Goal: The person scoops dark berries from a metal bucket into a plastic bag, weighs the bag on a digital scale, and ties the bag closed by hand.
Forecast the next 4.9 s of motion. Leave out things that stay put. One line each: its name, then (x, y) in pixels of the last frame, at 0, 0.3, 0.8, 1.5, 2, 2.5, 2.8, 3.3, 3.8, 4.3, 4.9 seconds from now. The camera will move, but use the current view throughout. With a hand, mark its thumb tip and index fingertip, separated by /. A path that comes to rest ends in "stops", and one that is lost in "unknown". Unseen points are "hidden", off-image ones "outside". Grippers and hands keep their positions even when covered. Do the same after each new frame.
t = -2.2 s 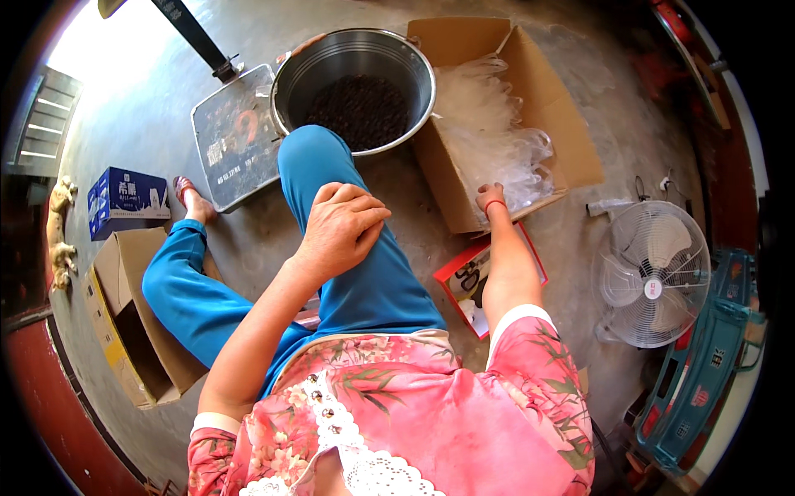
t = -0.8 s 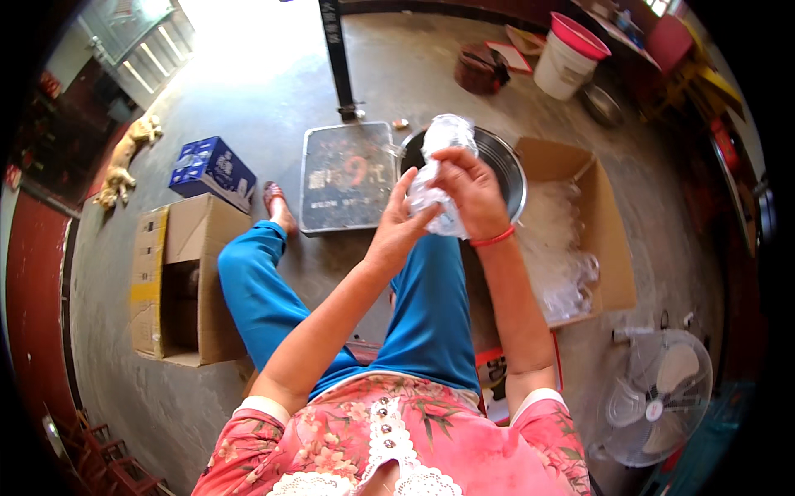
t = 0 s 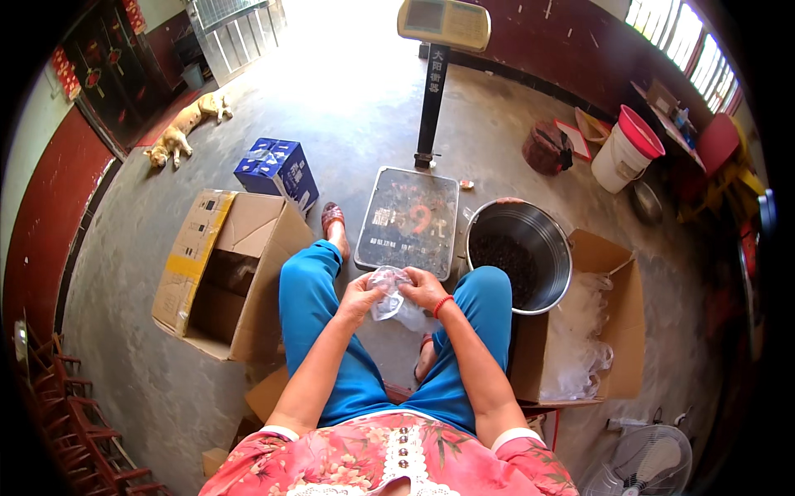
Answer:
clear plastic bag: (391, 295) (407, 295) (394, 285) (398, 271) (387, 289) (387, 308) (398, 310) (403, 323) (398, 312) (396, 310) (390, 326)
left hand: (388, 284)/(389, 275) (382, 292)/(381, 281) (356, 268)/(356, 263) (356, 263)/(359, 258) (350, 263)/(367, 273) (370, 269)/(376, 275) (394, 296)/(387, 261) (404, 305)/(398, 267) (383, 285)/(381, 280) (375, 277)/(374, 273) (383, 283)/(382, 287)
right hand: (398, 286)/(397, 278) (426, 260)/(422, 259) (426, 272)/(423, 271) (441, 257)/(434, 248) (416, 273)/(420, 249) (404, 274)/(404, 273) (406, 280)/(409, 281) (404, 275)/(409, 280) (407, 285)/(412, 275) (410, 293)/(412, 282) (396, 292)/(390, 276)

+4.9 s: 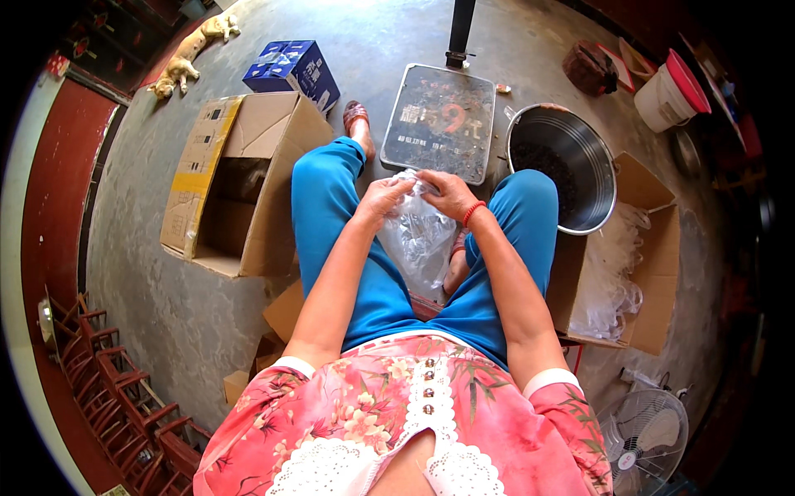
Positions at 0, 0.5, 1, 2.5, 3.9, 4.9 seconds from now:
clear plastic bag: (417, 231) (425, 226) (417, 195) (406, 175) (520, 130) (534, 197)
left hand: (411, 181)/(409, 186) (414, 196)/(411, 182) (378, 171)/(380, 165) (361, 156)/(372, 158) (481, 104)/(490, 108) (519, 169)/(531, 175)
right hand: (424, 193)/(418, 174) (431, 187)/(427, 177) (454, 179)/(449, 171) (440, 183)/(434, 170) (573, 122)/(563, 115) (530, 197)/(526, 204)

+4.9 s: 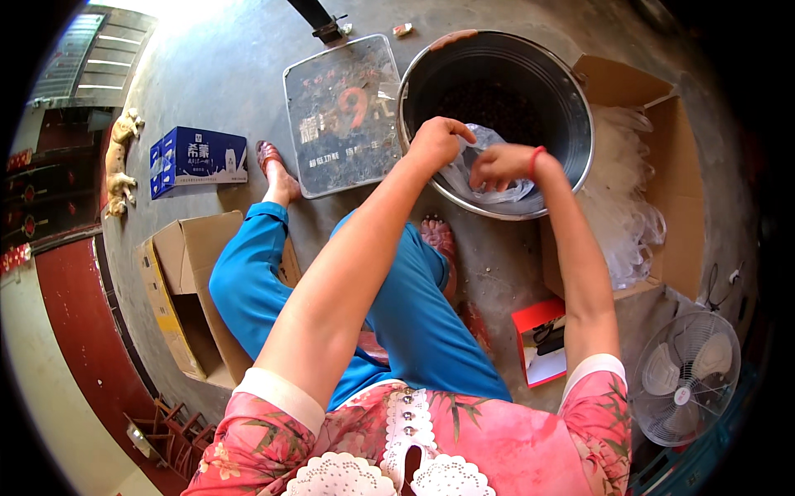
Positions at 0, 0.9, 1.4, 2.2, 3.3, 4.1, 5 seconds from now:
clear plastic bag: (484, 167) (476, 162) (480, 152) (476, 147) (470, 157) (459, 137) (472, 142)
left hand: (450, 142)/(470, 140) (456, 160)/(466, 143) (453, 154)/(450, 115) (459, 170)/(474, 163) (455, 156)/(454, 120) (462, 180)/(471, 167) (454, 154)/(455, 130)
right hand: (479, 173)/(479, 179) (494, 99)/(481, 101) (487, 91)/(478, 104) (481, 104)/(481, 106) (460, 127)/(453, 132) (476, 93)/(467, 97) (489, 119)/(484, 124)

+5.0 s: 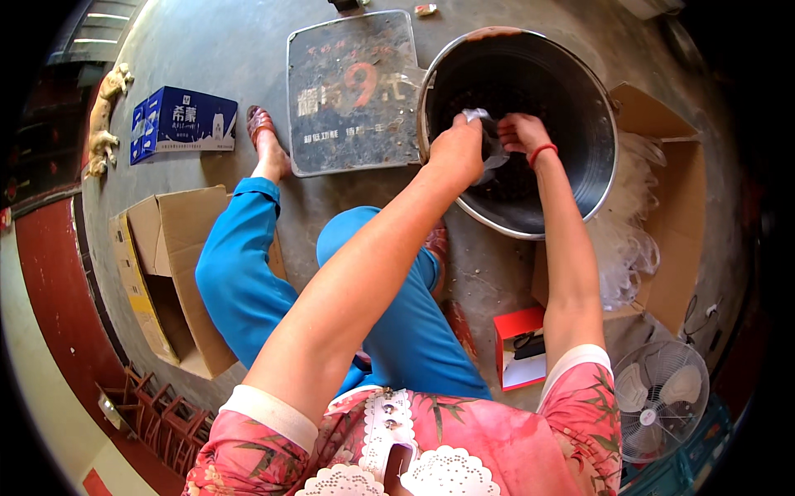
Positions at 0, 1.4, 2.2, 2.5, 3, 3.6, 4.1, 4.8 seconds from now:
clear plastic bag: (489, 145) (489, 148) (510, 126) (509, 118) (514, 121) stops
left hand: (469, 154)/(473, 129) (469, 149)/(471, 114) (470, 138)/(471, 100) (472, 133)/(476, 95) (467, 137)/(471, 99) (475, 144)/(478, 105) stops
right hand: (506, 121)/(498, 124) (490, 122)/(490, 108) (549, 102)/(550, 101) (520, 137)/(514, 137) (466, 175)/(468, 164) (503, 142)/(498, 147) (536, 145)/(532, 140) (486, 184)/(487, 173)

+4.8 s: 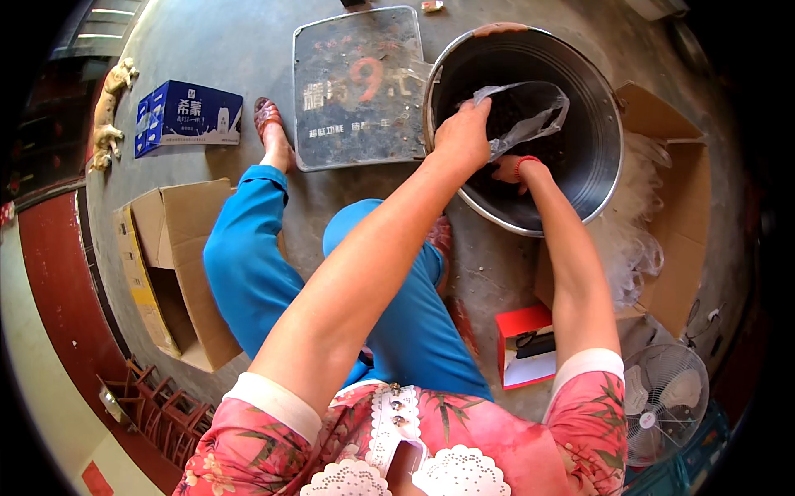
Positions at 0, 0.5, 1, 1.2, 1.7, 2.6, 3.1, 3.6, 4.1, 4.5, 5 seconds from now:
clear plastic bag: (523, 115) (521, 112) (508, 117) (517, 115) (558, 113) (310, 91) (336, 112) stops
handful of dark berries: hidden hidden hidden hidden (543, 125) (309, 104) (327, 119) stops
left hand: (474, 134)/(483, 102) (478, 133)/(483, 110) (473, 134)/(483, 108) (477, 130)/(489, 108) (523, 111)/(528, 77) (265, 107)/(256, 75) (291, 134)/(300, 104) (305, 123)/(307, 104) (292, 130)/(299, 106) stops
right hand: (489, 179)/(491, 168) (479, 184)/(476, 182) (521, 108)/(517, 93) (540, 107)/(552, 97) (618, 84)/(611, 83) (365, 20)/(356, 20) (381, 88)/(381, 68) (391, 72)/(381, 64) (499, 100)/(493, 98) (481, 146)/(485, 138) (501, 104)/(496, 110)

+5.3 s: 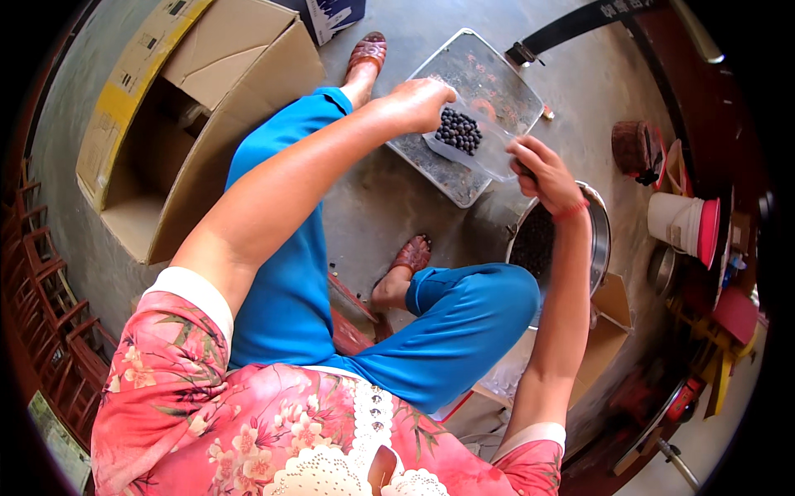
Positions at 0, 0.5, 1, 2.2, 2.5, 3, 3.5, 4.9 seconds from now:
clear plastic bag: (470, 134) (463, 136) (469, 134) (447, 129) (449, 134) (452, 137) (459, 146) (470, 143)
left hand: (432, 114)/(453, 98) (431, 115)/(456, 96) (453, 109)/(433, 71) (462, 156)/(479, 133) (473, 142)/(474, 136) (471, 119)/(469, 127) (459, 138)/(467, 135) (460, 148)/(463, 147)
right hand: (523, 148)/(515, 152) (510, 134)/(515, 121) (518, 147)/(538, 131) (478, 143)/(475, 140) (483, 134)/(477, 125) (484, 134)/(481, 130) (470, 137)/(461, 119) (500, 127)/(498, 120)

